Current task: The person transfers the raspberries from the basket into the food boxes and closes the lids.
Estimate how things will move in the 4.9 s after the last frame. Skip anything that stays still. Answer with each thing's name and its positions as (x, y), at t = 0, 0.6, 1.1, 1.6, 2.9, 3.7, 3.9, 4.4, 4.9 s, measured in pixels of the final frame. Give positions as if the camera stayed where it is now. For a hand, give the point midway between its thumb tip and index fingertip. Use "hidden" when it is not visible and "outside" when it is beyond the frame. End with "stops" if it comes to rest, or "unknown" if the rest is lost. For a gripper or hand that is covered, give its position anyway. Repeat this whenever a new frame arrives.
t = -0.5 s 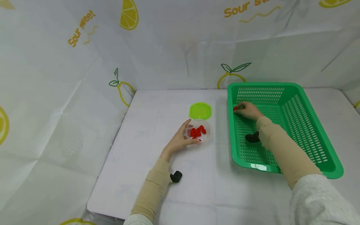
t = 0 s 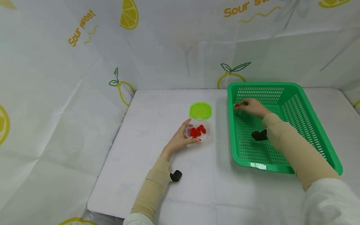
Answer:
red raspberry: (237, 106) (234, 96) (207, 105) (192, 120) hidden hidden hidden hidden hidden
left hand: (200, 130) (200, 129) (199, 129) (199, 129) (199, 129) (192, 115) (189, 107) (193, 107) (192, 111)
right hand: (241, 108) (238, 98) (212, 108) (197, 122) (197, 131) (204, 105) (208, 100) (212, 105) (210, 107)

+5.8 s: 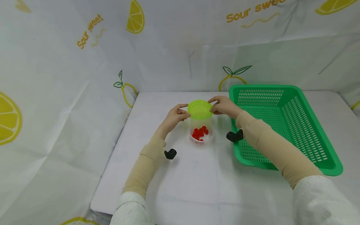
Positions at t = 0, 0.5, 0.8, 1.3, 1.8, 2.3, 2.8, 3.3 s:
lime green plastic lid: (200, 109) (201, 124) (201, 130) stops
left hand: (194, 110) (195, 124) (196, 129) stops
right hand: (213, 106) (213, 122) (213, 126) (213, 130) stops

